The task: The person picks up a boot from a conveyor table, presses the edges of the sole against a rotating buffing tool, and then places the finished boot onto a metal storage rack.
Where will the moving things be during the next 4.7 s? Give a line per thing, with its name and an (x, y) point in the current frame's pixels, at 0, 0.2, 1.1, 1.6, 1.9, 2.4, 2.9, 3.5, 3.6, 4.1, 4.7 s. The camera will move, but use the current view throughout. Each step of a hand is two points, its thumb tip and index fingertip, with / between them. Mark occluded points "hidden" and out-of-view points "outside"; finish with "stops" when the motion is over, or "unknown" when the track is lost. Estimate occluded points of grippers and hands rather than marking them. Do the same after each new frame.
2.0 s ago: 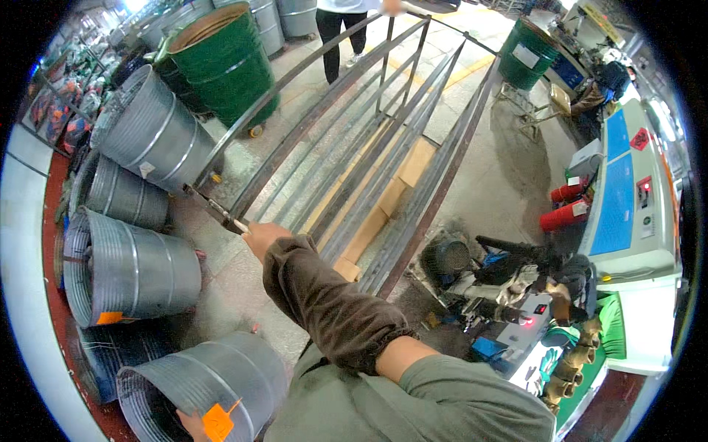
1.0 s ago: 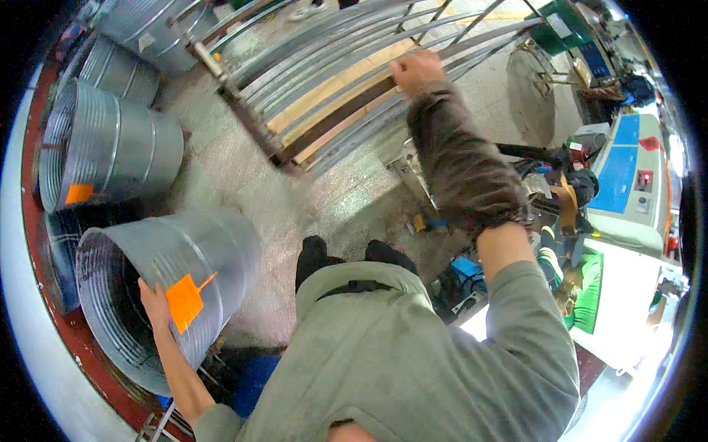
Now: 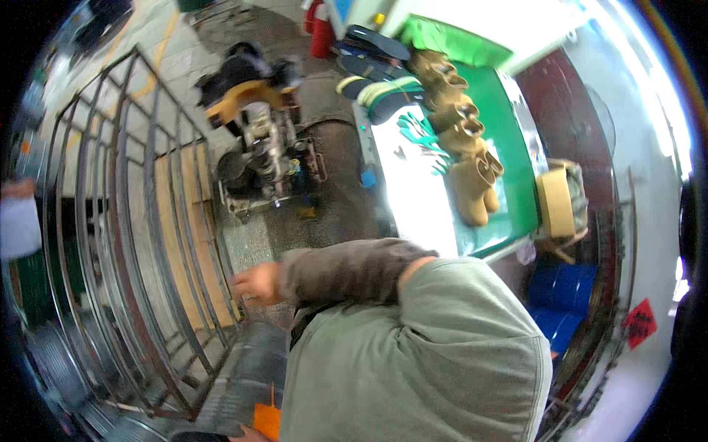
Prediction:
metal storage rack: (144, 238) (122, 265) stops
gray metal drum with orange tag: (238, 398) (227, 387) (233, 417) (238, 434) stops
tan boot: (471, 190) (471, 190) (488, 191) (365, 171) (308, 200) (275, 203) (269, 177) (270, 189) (268, 191) (262, 196) (262, 179)
gray shoe last: hidden hidden (487, 197) (380, 181) (310, 198) hidden hidden hidden hidden hidden hidden
left hand: (232, 418)/(223, 420) (228, 403)/(219, 404) (385, 190)/(392, 168) (315, 199)/(318, 172) (288, 249)/(276, 215) (299, 260)/(265, 224) (286, 207)/(260, 186) (279, 206)/(259, 187) (279, 210)/(259, 189) (287, 216)/(260, 189) (285, 207)/(263, 183)
right hand: (253, 300)/(240, 292) (352, 234)/(345, 224) (485, 210)/(492, 217) (429, 191)/(424, 176) (342, 166)/(346, 164) (300, 118)/(280, 125) (235, 110)/(249, 103) (235, 126)/(235, 116) (237, 131)/(236, 121) (244, 173)/(228, 134) (236, 139)/(233, 125)

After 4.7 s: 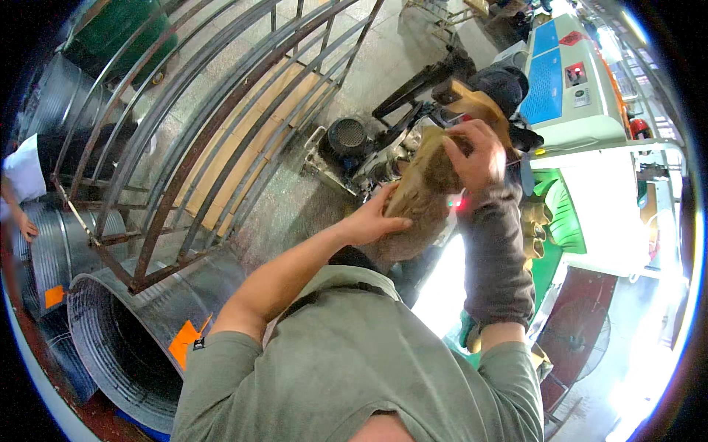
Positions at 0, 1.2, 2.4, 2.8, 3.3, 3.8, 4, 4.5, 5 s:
tan boot: (424, 190) (416, 230) (390, 227) (374, 196) outside outside stops
gray shoe last: hidden (434, 162) (251, 283) hidden hidden hidden hidden hidden hidden
left hand: (409, 223)/(400, 184) (367, 271)/(376, 229) (252, 297)/(254, 275) (221, 274)/(209, 268) (245, 134)/(224, 106) (246, 143)/(227, 111) (265, 163)/(253, 139) (264, 237)/(258, 229) (387, 234)/(389, 225)
right hand: (442, 144)/(449, 133) (435, 252)/(462, 228) (403, 247)/(407, 219) (395, 215)/(396, 188) outside outside (518, 60)/(525, 44) (489, 308)/(501, 316) (494, 326)/(494, 329)

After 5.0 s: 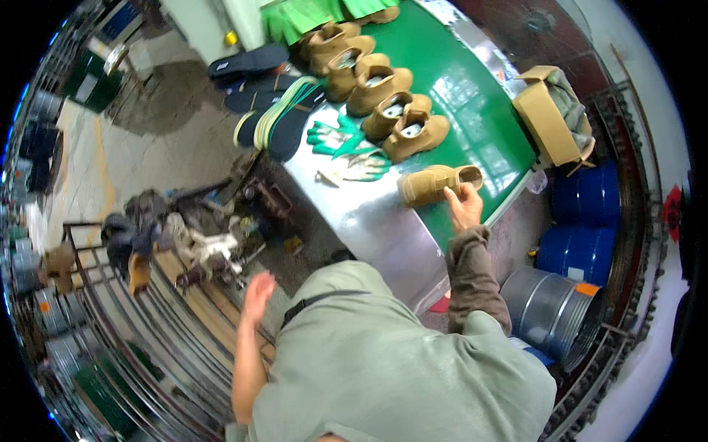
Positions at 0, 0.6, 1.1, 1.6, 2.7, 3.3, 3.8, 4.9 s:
gray metal drum with orange tag: outside outside outside outside outside outside hidden (336, 427)
tan boot: (438, 185) (213, 312) (185, 305) (184, 294) (181, 298) hidden hidden (246, 294)
left hand: (270, 285)/(268, 272) (244, 364)/(217, 319) (233, 324)/(200, 315) (224, 323)/(197, 310) (178, 312)/(181, 298) (209, 262)/(222, 260) (235, 268)/(242, 251) (330, 430)/(323, 441)
right hand: (443, 188)/(448, 188) (182, 229)/(178, 247) (156, 266)/(160, 257) (148, 253)/(160, 240) (311, 318)/(303, 306) (388, 316)/(393, 308) (489, 381)/(494, 382) outside

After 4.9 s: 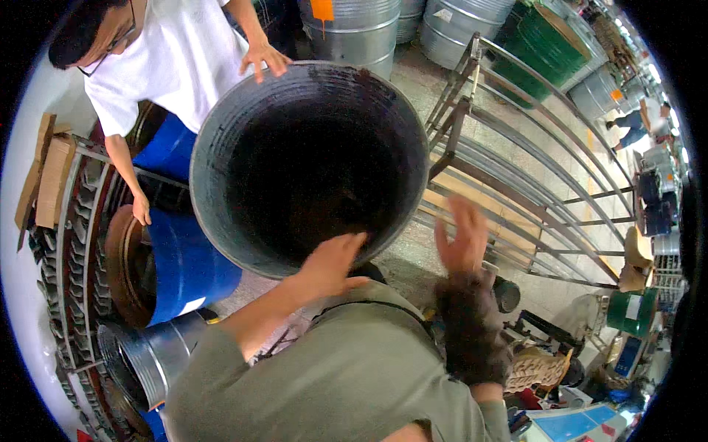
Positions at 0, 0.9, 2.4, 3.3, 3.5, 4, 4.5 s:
metal storage rack: (520, 177) (553, 218) (547, 267) (541, 261) (541, 256) (545, 251) (539, 251)
gray metal drum with orange tag: (310, 171) (338, 245) (340, 313) (332, 318) (333, 317) (333, 316) (327, 324)
left hand: (365, 273)/(362, 237) (362, 337)/(364, 329) (358, 392)/(356, 382) (364, 392)/(361, 384) (363, 390)/(360, 383) (363, 391)/(360, 384) (352, 399)/(348, 394)
right hand: (442, 217)/(454, 196) (490, 207)/(491, 208) (519, 265)/(519, 263) (518, 248)/(519, 250) (519, 243)/(520, 245) (520, 242)/(521, 247) (503, 255)/(503, 254)

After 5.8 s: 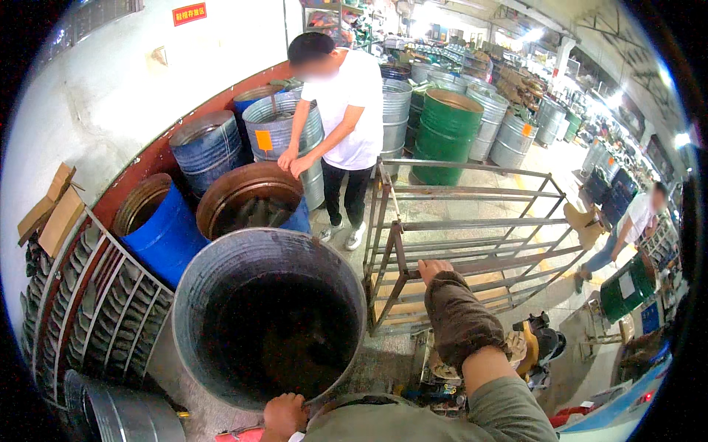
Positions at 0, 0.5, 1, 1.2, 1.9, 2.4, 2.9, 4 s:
metal storage rack: (465, 238) (460, 241) (462, 245) (468, 242) (470, 248) (463, 243) (468, 238) (442, 230)
gray metal drum with orange tag: (269, 318) (269, 320) (269, 320) (272, 318) (273, 307) (262, 273) (265, 253) (281, 227)
left hand: (308, 412)/(298, 405) (309, 413)/(298, 406) (309, 410)/(298, 406) (310, 409)/(298, 405) (308, 398)/(299, 390) (290, 338)/(284, 335) (281, 292)/(276, 287) (301, 247)/(298, 232)
right hand: (420, 260)/(425, 266) (418, 262)/(422, 268) (416, 263)/(421, 269) (417, 261)/(422, 269) (418, 263)/(423, 270) (417, 261)/(422, 269) (405, 276)/(415, 276) (342, 228)/(356, 231)

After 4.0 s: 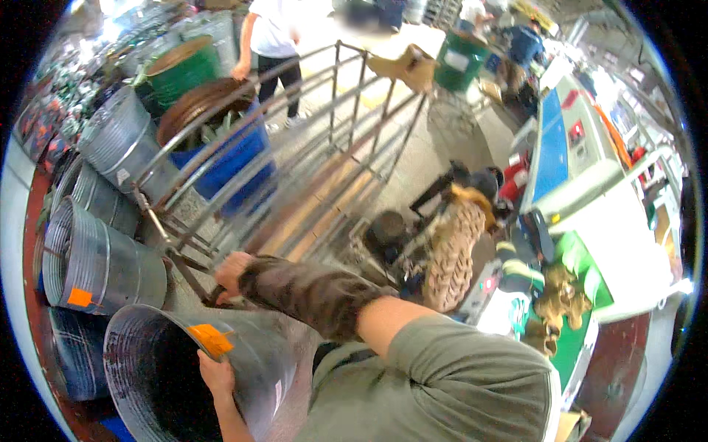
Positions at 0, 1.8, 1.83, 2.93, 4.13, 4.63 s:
gray metal drum with orange tag: (199, 376) (198, 352) stops
tan boot: (451, 254) (439, 259) (440, 260) (450, 263) (445, 265) (442, 266)
left hand: (225, 355)/(203, 346) (432, 289)/(433, 267) (433, 290)/(434, 268) (443, 295)/(440, 272) (446, 313)/(441, 287) (432, 328)/(424, 291)
right hand: (224, 301)/(232, 283) (452, 216)/(462, 203) (452, 217)/(463, 204) (448, 211)/(471, 216) (457, 231)/(464, 234) (447, 238)/(461, 227)

